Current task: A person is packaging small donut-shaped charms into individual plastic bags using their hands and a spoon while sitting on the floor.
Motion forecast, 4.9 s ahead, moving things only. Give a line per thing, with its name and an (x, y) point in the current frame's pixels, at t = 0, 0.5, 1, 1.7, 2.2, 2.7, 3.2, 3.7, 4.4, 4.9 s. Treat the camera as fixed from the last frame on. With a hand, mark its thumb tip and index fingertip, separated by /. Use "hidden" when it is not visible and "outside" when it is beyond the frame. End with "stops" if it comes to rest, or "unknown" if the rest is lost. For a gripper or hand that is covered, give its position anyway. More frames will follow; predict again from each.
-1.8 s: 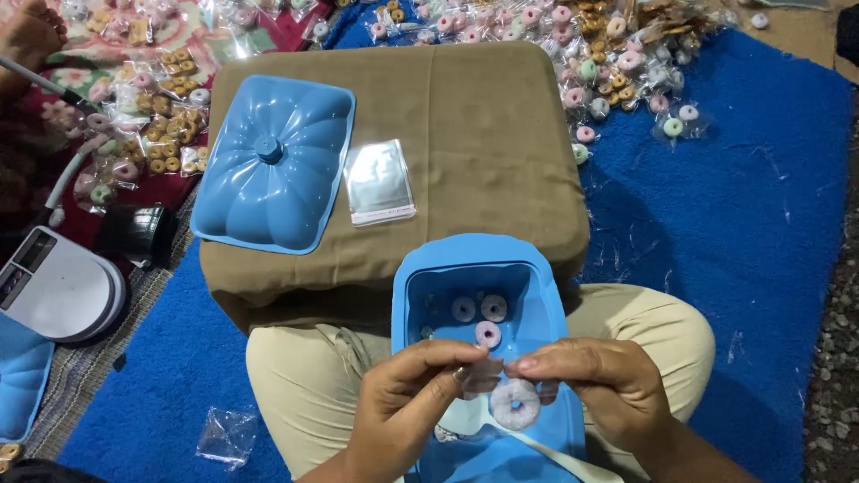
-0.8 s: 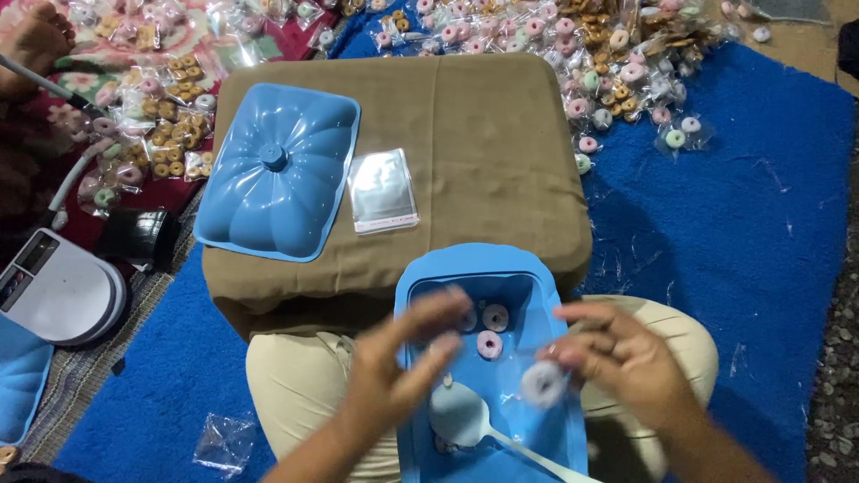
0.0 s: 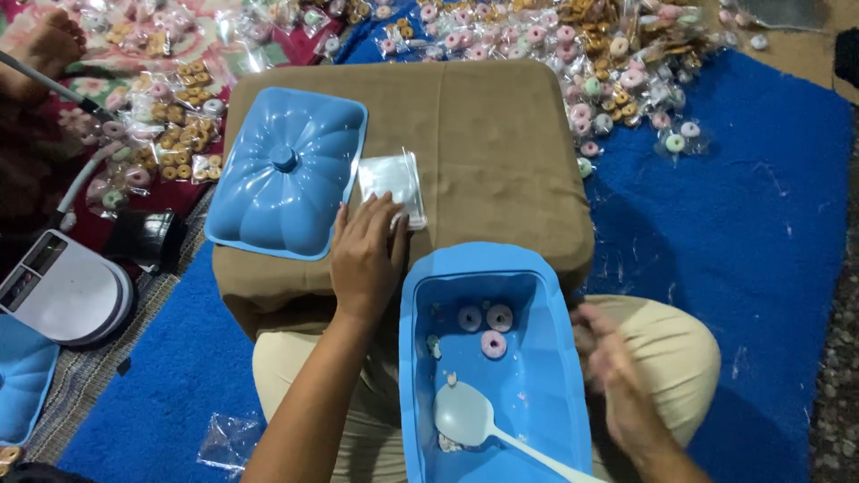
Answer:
blue plastic container: (494, 365) (492, 400) (480, 476) (450, 471) (447, 428) (458, 376) (430, 380) stops
small clear plastic bag: hidden hidden hidden (392, 187) (386, 189) (385, 185) (405, 241) (454, 312) (461, 307) (338, 280)
left hand: (400, 219)/(398, 206) (401, 222)/(402, 208) (399, 218)/(400, 212) (404, 225)/(410, 207) (401, 230)/(404, 222) (375, 220)/(385, 210) (389, 239)/(400, 228) (386, 280)/(433, 282) (445, 303)/(442, 296) (301, 269)/(303, 269)
right hand: (597, 357)/(583, 307) (567, 443)/(544, 400) outside/(552, 456) outside/(520, 479) outside/(497, 478) (539, 415)/(523, 396) (559, 360)/(543, 312) (496, 289)/(489, 292) (504, 326)/(501, 325) (516, 351)/(511, 327)

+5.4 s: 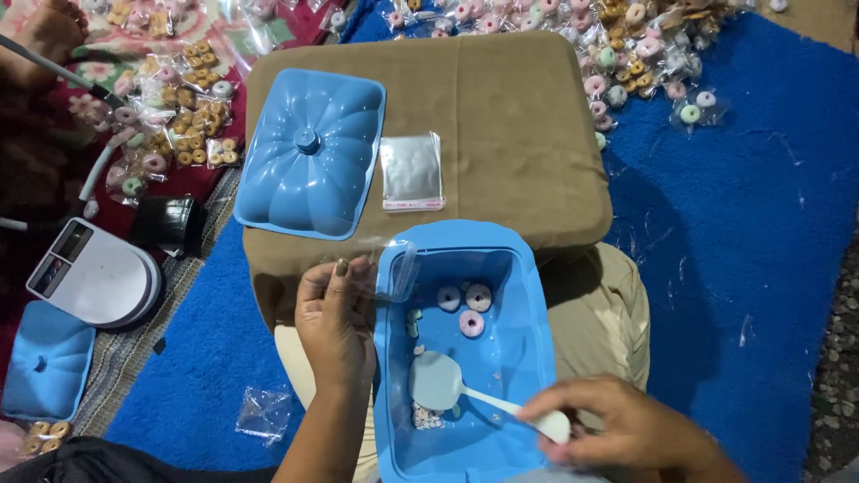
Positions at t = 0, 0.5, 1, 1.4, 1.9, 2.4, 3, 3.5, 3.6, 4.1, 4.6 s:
white plastic spoon: (486, 398) (526, 387) (518, 348) (509, 330) (573, 322) (599, 341) (610, 365) (612, 356) (619, 356) (612, 355) (606, 350)
pink donut charm: (471, 323) (471, 323) (448, 312) (422, 310) (457, 279) (472, 298) (479, 327) (486, 315) (494, 316) (486, 309) (476, 317)
small clear plastic bag: (376, 268) (380, 271) (381, 272) (388, 269) (406, 248) (422, 275) (442, 288) (437, 290) (424, 284) stops
left hand: (344, 269)/(343, 269) (345, 270)/(349, 270) (348, 270)/(350, 270) (350, 268)/(352, 268) (392, 264)/(390, 264) (404, 272)/(401, 277) (416, 291)/(413, 293) (416, 296)/(404, 299) (403, 291)/(392, 302) (407, 295)/(410, 303) (412, 298)/(406, 302)
right hand: (552, 453)/(520, 419) (547, 437)/(550, 412) (565, 374)/(556, 366) (580, 345)/(564, 339) (689, 369)/(670, 354) (721, 385)/(698, 368) (742, 410)/(720, 392) (740, 403)/(719, 385) (754, 404)/(729, 386) (733, 409)/(709, 394) (733, 389)/(711, 380)

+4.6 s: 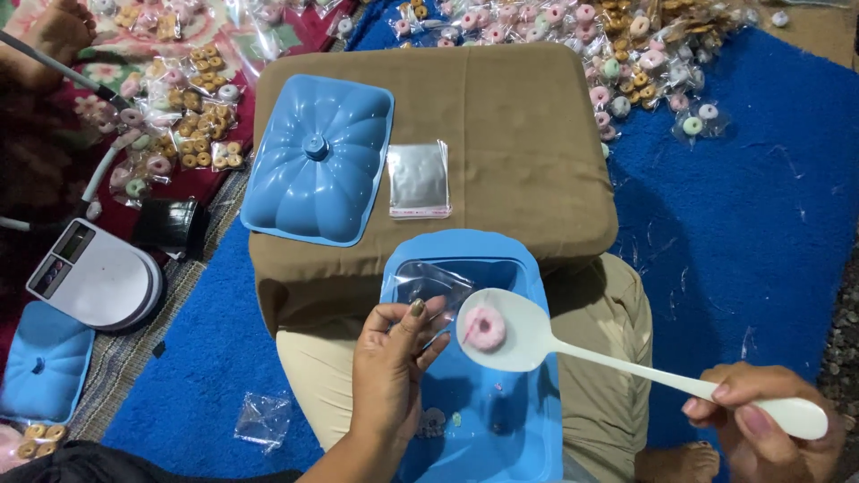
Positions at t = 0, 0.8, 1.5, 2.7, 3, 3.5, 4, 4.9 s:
white plastic spoon: (612, 362) (590, 388) (517, 378) (480, 410) stops
pink donut charm: (485, 329) (480, 328) (420, 293) (508, 364) (502, 355) (508, 368) (508, 375) (454, 335)
small clear plastic bag: (435, 295) (456, 317) (425, 296) (514, 342) (508, 336) (508, 354) (509, 358) (444, 302)
left hand: (418, 306)/(412, 310) (449, 319)/(448, 312) (406, 292)/(424, 286) (491, 353)/(499, 344) (478, 339)/(487, 331) (496, 360)/(508, 315) (494, 359)/(506, 315) (407, 325)/(396, 279)
right hand: (739, 404)/(717, 394) (664, 482)/(638, 452) (566, 457)/(551, 417) (537, 354)/(524, 346) (536, 356)/(521, 337) (512, 332)/(512, 313) (527, 312)/(521, 309) (654, 167)/(671, 166)

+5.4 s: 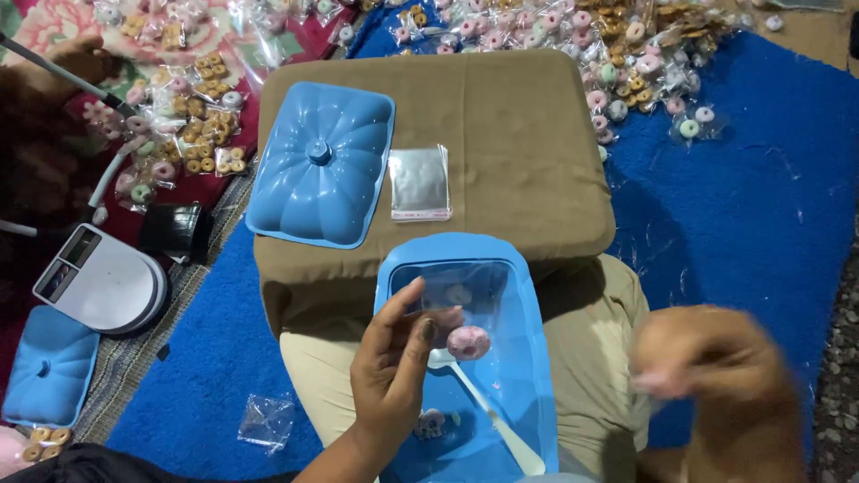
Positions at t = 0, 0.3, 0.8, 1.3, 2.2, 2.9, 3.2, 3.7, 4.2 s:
pink donut charm: (468, 342) (470, 339) (487, 352) (493, 358) (504, 376) (516, 376) (516, 379) (513, 373) (506, 361)
small clear plastic bag: (458, 311) (463, 310) (478, 321) (484, 328) (500, 364) (508, 366) (508, 369) (503, 366) (506, 357)
left hand: (424, 330)/(419, 284) (431, 328)/(423, 281) (442, 331)/(445, 282) (465, 341)/(471, 310) (458, 340)/(476, 323) (463, 360)/(475, 330) (463, 371)/(479, 350) (468, 372)/(449, 296) (485, 366)/(466, 301)
right hand: (671, 381)/(658, 383) (593, 298)/(586, 279) (515, 333)/(509, 325) (525, 330)/(512, 317) (548, 347)/(523, 338) (543, 339)/(518, 336) (543, 351)/(525, 363) (560, 358)/(526, 357) (543, 360)/(519, 336)

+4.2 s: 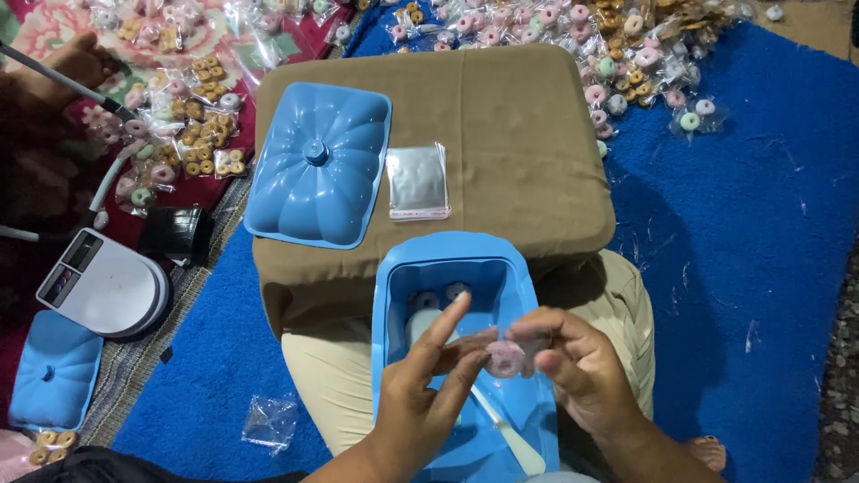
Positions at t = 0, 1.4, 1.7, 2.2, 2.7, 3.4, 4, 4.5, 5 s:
white plastic spoon: (475, 392) (475, 392) (475, 392) (475, 392) (475, 392) (475, 392) (475, 392) (467, 387) (488, 375)
small clear plastic bag: hidden (416, 176) (418, 183) (480, 289) (333, 309) (461, 340) (454, 359) (388, 323) (380, 324)
small clear plastic bag: hidden hidden hidden (450, 266) (462, 258) (444, 165) stops
left hand: (483, 364)/(463, 298) (423, 200)/(416, 202) (418, 180)/(415, 181) (465, 287)/(474, 278) (305, 291)/(311, 288) (431, 338)/(436, 332) (442, 358)/(446, 340) (395, 332)/(398, 314) (372, 322)/(375, 308)
right hand: (542, 357)/(518, 332) (592, 267)/(579, 247) (582, 297)/(566, 280) (519, 327)/(490, 278) (458, 300)/(443, 255) (488, 336)/(481, 331) (519, 388)/(504, 361) (551, 475)/(514, 469) (563, 419)/(544, 414)

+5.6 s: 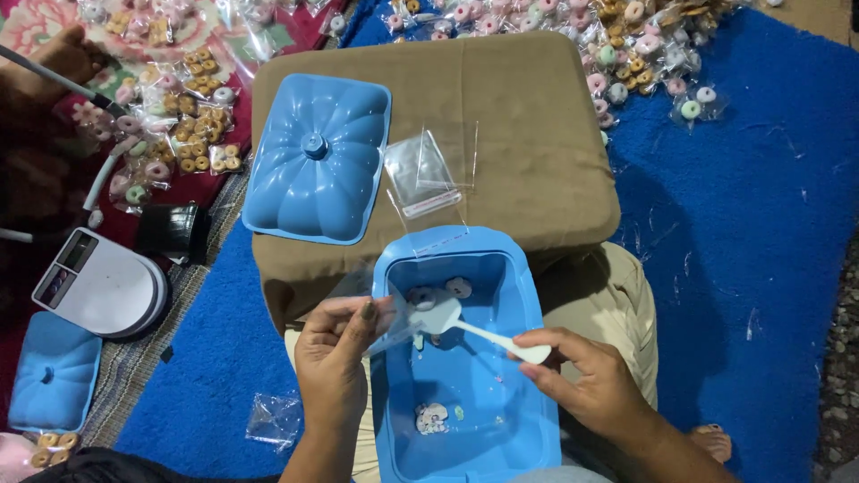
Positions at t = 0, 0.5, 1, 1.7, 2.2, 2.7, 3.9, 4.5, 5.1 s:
white plastic spoon: (479, 333) (507, 322) (507, 312) (514, 355) (515, 354) (487, 351) (504, 324) (494, 340) (560, 338)
small clear plastic bag: (376, 309) (367, 306) (350, 294) (345, 293) (347, 294) (348, 294) (349, 295) (366, 301) (393, 293)
lavender donut charm: (421, 298) (422, 300) (411, 320) (411, 320) (411, 320) (408, 313) (413, 317) (415, 326) (453, 316)
broken pink charm piece: hidden hidden (429, 341) (429, 341) (429, 341) (407, 328) (409, 342) (404, 342) (434, 334)
left hand: (368, 311)/(370, 303) (372, 301)/(358, 283) (353, 294)/(347, 290) (351, 293)/(349, 290) (350, 295)/(347, 292) (352, 295)/(350, 292) (356, 295)/(351, 293) (353, 293)/(348, 290) (379, 283)/(363, 272)
right hand: (526, 373)/(519, 344) (594, 357)/(575, 334) (579, 360)/(563, 333) (578, 356)/(565, 347) (577, 348)/(570, 351) (550, 368)/(542, 352) (587, 320)/(568, 314) (575, 345)/(558, 332) (694, 348)/(672, 332)

